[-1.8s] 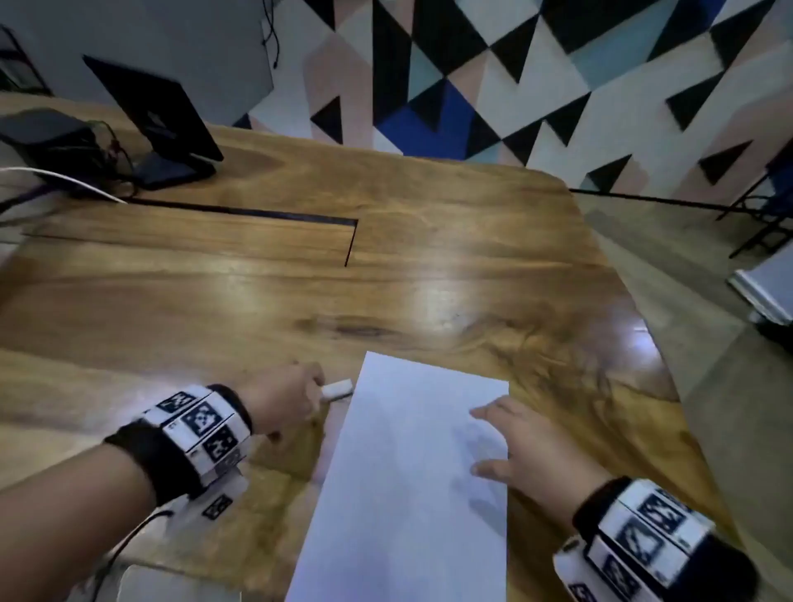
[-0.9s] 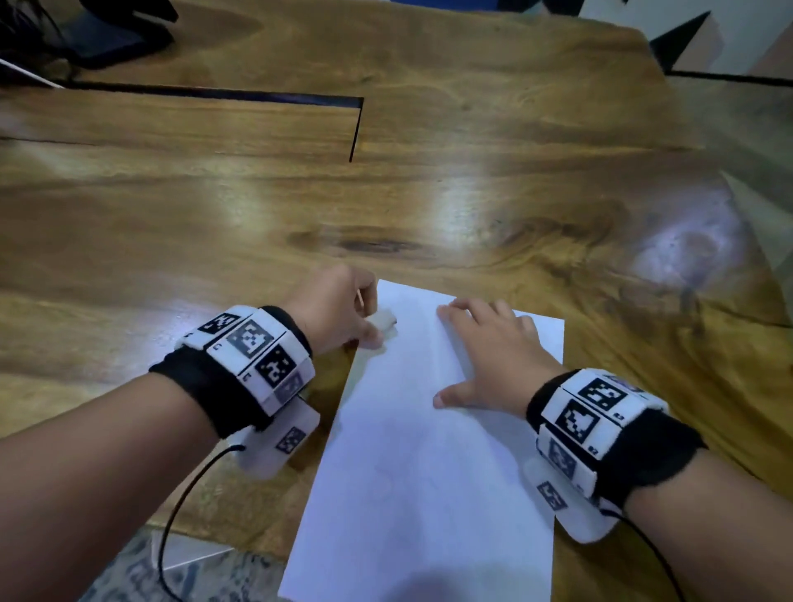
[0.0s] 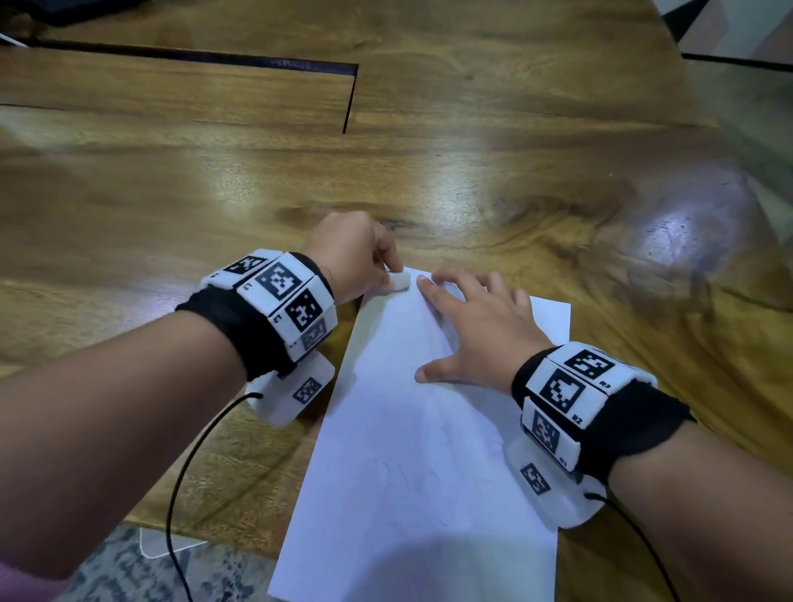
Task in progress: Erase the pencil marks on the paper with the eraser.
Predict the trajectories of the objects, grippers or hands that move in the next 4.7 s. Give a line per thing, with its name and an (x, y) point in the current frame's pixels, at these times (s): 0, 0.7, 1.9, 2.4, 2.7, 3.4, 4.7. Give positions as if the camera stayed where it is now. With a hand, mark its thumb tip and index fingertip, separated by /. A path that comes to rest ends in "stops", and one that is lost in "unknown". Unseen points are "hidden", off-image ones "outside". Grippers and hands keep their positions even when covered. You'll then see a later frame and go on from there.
small white eraser: (396, 282) (383, 281) (402, 288) (391, 340) (420, 306) (422, 294) (425, 315)
left hand: (399, 277)/(401, 264) (385, 283)/(384, 271) (402, 286)/(404, 279) (385, 334)/(393, 328) (413, 307)/(419, 301) (422, 287)/(423, 285) (428, 307)/(426, 309)
right hand: (406, 373)/(414, 270) (408, 374)/(415, 272) (407, 372)/(417, 270) (433, 386)/(436, 277) stops

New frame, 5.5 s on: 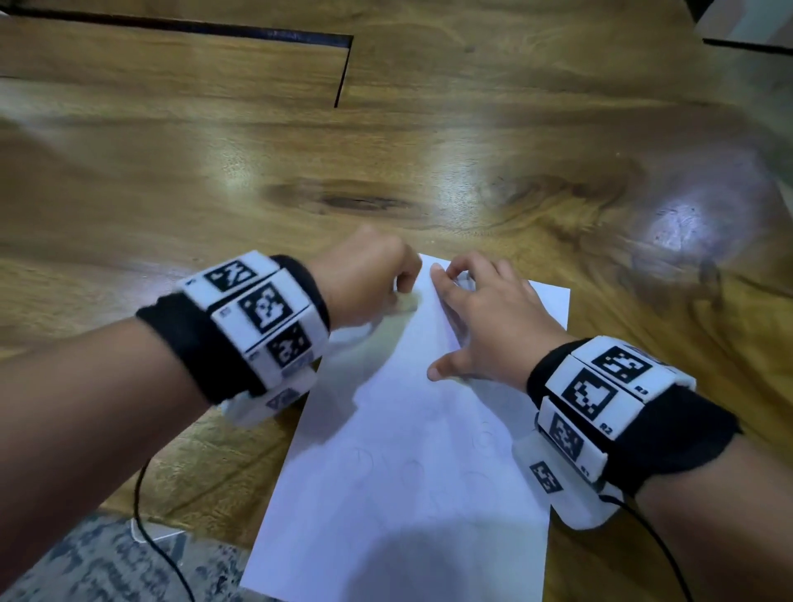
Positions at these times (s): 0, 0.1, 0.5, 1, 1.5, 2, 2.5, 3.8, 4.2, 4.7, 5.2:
small white eraser: (404, 302) (400, 367) (386, 356) (377, 377) (402, 360) (437, 275) (423, 301) (425, 345) (426, 302) (450, 320) (444, 315)
left hand: (401, 288)/(405, 292) (391, 361)/(390, 365) (382, 358)/(370, 361) (366, 364)/(368, 368) (375, 356)/(381, 363) (436, 269)/(437, 264) (406, 290)/(421, 291) (421, 337)/(419, 339) (430, 298)/(423, 293) (445, 313)/(446, 315) (445, 306)/(446, 303)
right hand: (417, 370)/(426, 258) (416, 370)/(425, 258) (417, 370)/(426, 258) (417, 372)/(427, 258) (428, 373)/(434, 263) (450, 385)/(465, 276) (453, 386)/(464, 283) (447, 382)/(439, 266) stops

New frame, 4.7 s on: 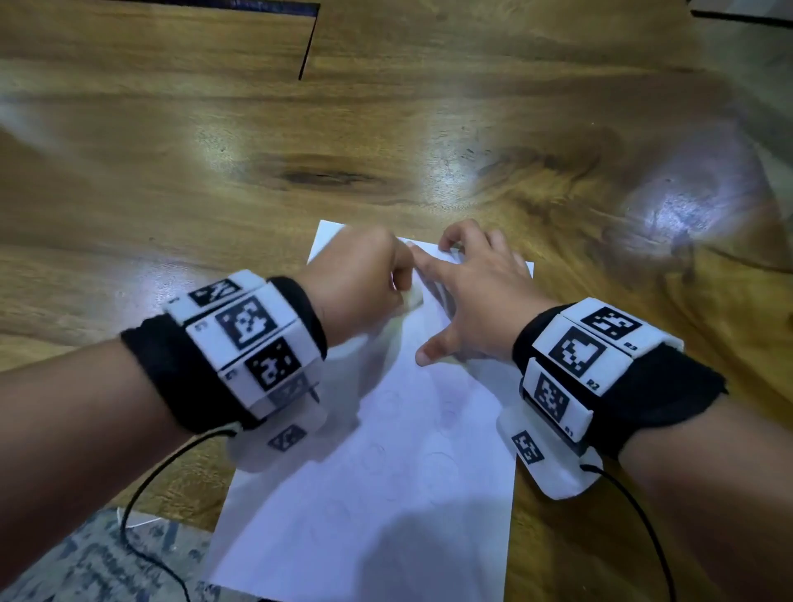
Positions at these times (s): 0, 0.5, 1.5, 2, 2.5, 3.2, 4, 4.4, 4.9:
small white eraser: (410, 295) (404, 290) (400, 328) (382, 254) (392, 294) (421, 281) (411, 344) (395, 346) (422, 297)
left hand: (404, 289)/(406, 290) (404, 281)/(406, 279) (395, 322)/(397, 322) (375, 248)/(380, 247) (392, 286)/(389, 294) (417, 281)/(414, 277) (416, 346)/(401, 337) (390, 342)/(392, 338) (428, 296)/(418, 291)
right hand: (408, 359)/(400, 243) (406, 359)/(403, 240) (409, 360)/(407, 241) (407, 359)/(406, 241) (408, 359)/(406, 239) (434, 357)/(436, 250) stops

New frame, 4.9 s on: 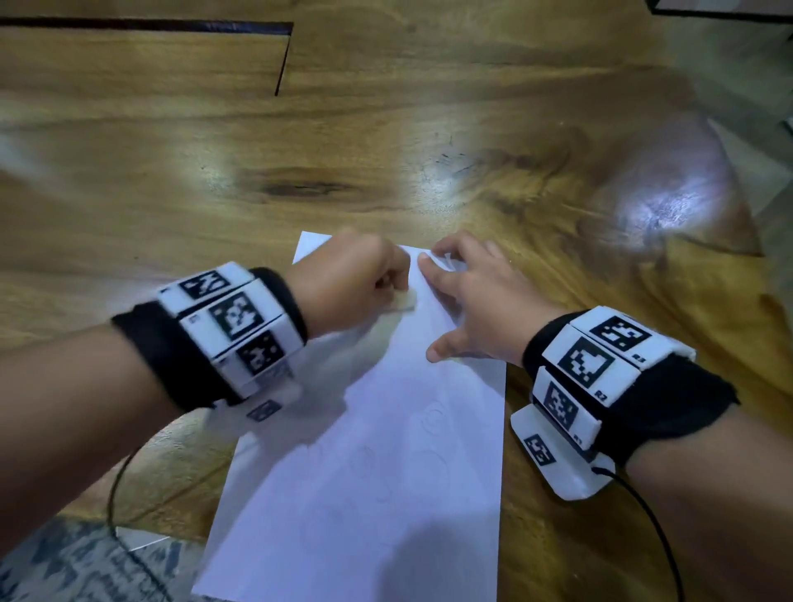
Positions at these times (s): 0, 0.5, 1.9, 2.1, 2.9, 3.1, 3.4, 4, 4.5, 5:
small white eraser: (403, 299) (409, 268) (414, 300) (420, 286) (422, 336) (426, 267) (412, 356) (400, 295) (405, 349) (427, 300)
left hand: (407, 297)/(398, 293) (405, 260)/(408, 258) (406, 296)/(410, 289) (426, 283)/(416, 281) (415, 322)/(417, 321) (430, 261)/(428, 256) (407, 347)/(409, 343) (399, 287)/(396, 285) (404, 340)/(397, 342) (422, 295)/(426, 289)
right hand: (418, 357)/(413, 252) (418, 355)/(413, 253) (418, 383)/(442, 258) (417, 382)/(445, 257) (417, 383)/(441, 259) (416, 386)/(442, 259) (416, 386)/(440, 261) (415, 384)/(441, 260) (415, 383)/(441, 258) (441, 384)/(472, 259)

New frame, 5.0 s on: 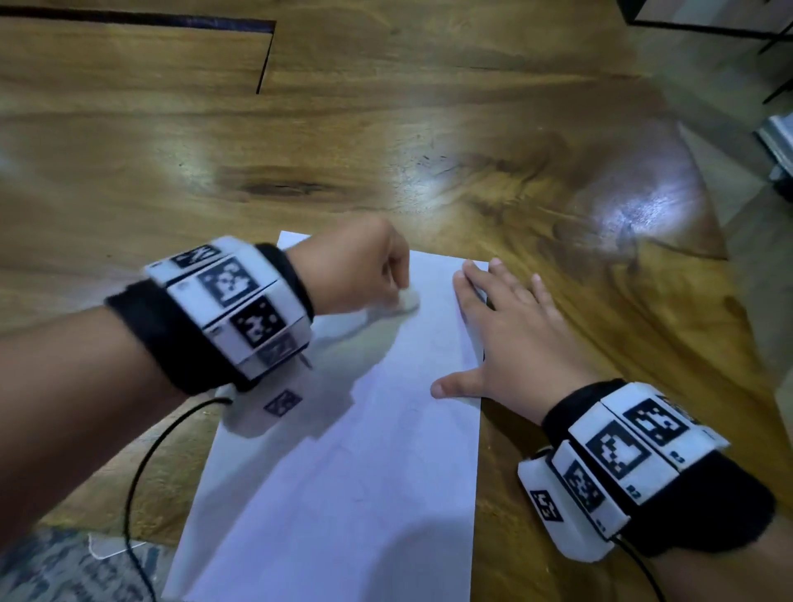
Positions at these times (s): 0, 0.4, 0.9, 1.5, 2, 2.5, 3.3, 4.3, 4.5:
small white eraser: (406, 300) (424, 304) (439, 303) (441, 270) (438, 327) (450, 333) (438, 368) (422, 336) (442, 280)
left hand: (402, 295)/(406, 290) (417, 293)/(423, 291) (443, 297)/(435, 296) (440, 261)/(440, 260) (433, 321)/(435, 319) (444, 322)/(450, 321) (430, 362)/(427, 362) (416, 331)/(420, 330) (446, 276)/(437, 270)
right hand: (420, 385)/(452, 260) (420, 382)/(454, 260) (420, 384)/(452, 260) (420, 383)/(453, 260) (450, 394)/(466, 260) (450, 394)/(467, 260) (448, 392)/(467, 261) (437, 394)/(468, 258) (437, 395)/(467, 260)

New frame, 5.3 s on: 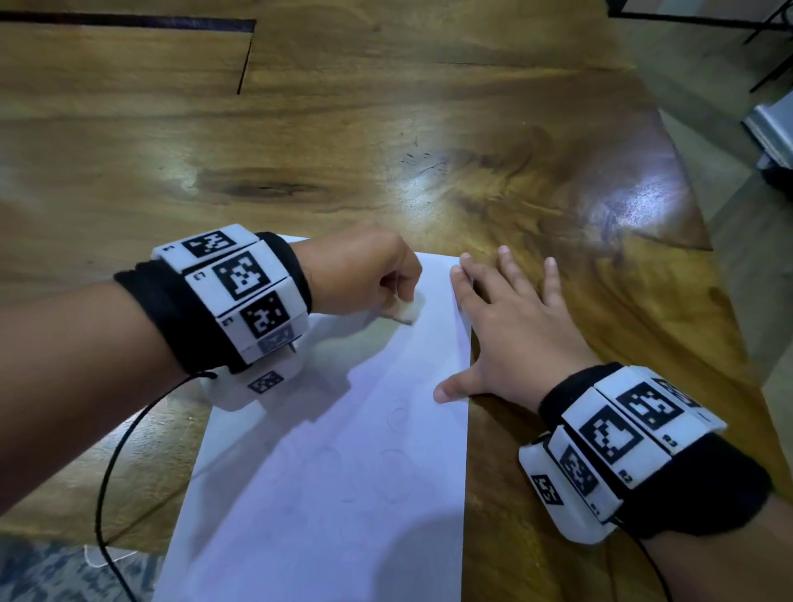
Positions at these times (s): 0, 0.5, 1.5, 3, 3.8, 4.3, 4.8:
small white eraser: (406, 309) (429, 281) (422, 378) (413, 342) (400, 363) (401, 326) (404, 334)
left hand: (414, 310)/(406, 301) (434, 274)/(427, 269) (419, 368)/(407, 367) (418, 338)/(414, 334) (400, 358)/(399, 352) (407, 324)/(403, 320) (414, 327)/(408, 319)

